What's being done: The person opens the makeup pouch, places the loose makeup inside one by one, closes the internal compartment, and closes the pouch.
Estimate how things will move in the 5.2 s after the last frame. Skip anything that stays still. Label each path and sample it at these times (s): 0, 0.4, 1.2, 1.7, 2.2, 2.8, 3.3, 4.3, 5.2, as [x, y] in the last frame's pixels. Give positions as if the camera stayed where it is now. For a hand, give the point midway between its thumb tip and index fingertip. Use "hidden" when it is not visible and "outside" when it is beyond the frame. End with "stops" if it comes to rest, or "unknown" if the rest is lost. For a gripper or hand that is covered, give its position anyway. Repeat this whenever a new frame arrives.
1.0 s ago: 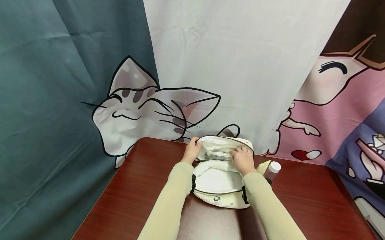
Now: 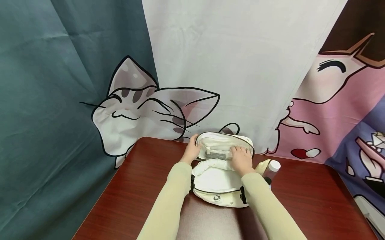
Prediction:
blue bottle with black cap: hidden hidden [262, 186] [265, 179] [226, 166] [212, 183] [215, 186] stops
left hand: [198, 139] [194, 143] [195, 170] stops
right hand: [231, 154] [249, 145] [265, 183] [265, 174] [228, 162] [219, 180] [225, 186] [254, 154] [271, 171]

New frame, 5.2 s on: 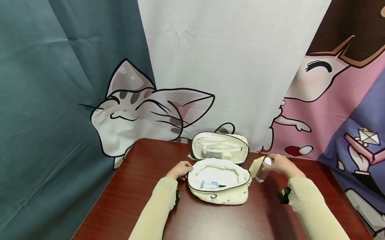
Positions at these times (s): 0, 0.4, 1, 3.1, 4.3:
clear bottle with white cap: [264, 169] [272, 162] [218, 158] [210, 176] [210, 176]
pale yellow cosmetic tube: [256, 167] [256, 167] hidden [254, 167] [230, 143]
right hand: [266, 167] [271, 154] [227, 153] [254, 161] [236, 142]

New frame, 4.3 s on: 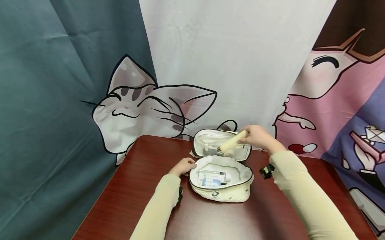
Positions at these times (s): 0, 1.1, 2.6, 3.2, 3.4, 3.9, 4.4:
pale yellow cosmetic tube: [233, 142] [216, 167] [223, 166] stops
left hand: [195, 166] [197, 163] [238, 154] [246, 152] [244, 152] [231, 151] [216, 150]
right hand: [239, 140] [227, 167] [247, 150] stops

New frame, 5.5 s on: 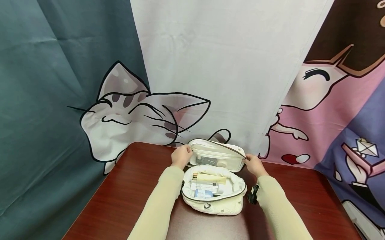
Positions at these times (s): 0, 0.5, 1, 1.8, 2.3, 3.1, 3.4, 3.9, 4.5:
cream makeup pouch with brown handle: [215, 179] [215, 180] [214, 181] [214, 184] [214, 189] stops
left hand: [187, 153] [187, 154] [184, 149] [188, 158] [182, 178] [195, 166] [197, 170] stops
right hand: [243, 160] [243, 161] [241, 165] [244, 163] [247, 185] [236, 169] [232, 170] unknown

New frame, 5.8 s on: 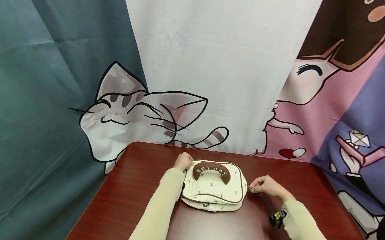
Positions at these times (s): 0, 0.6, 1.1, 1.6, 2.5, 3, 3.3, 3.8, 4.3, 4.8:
left hand: [193, 164] [189, 185] [193, 176] [204, 159] [223, 158] [222, 158] [223, 157] [225, 161] unknown
right hand: [251, 192] [250, 195] [250, 186] [251, 183] [251, 195] [240, 198] [226, 199] [219, 199] [233, 192] [233, 186]

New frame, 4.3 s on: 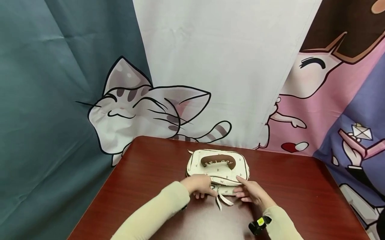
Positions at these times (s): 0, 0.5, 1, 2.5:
right hand: [235, 184] [235, 178] [237, 179] [206, 190]

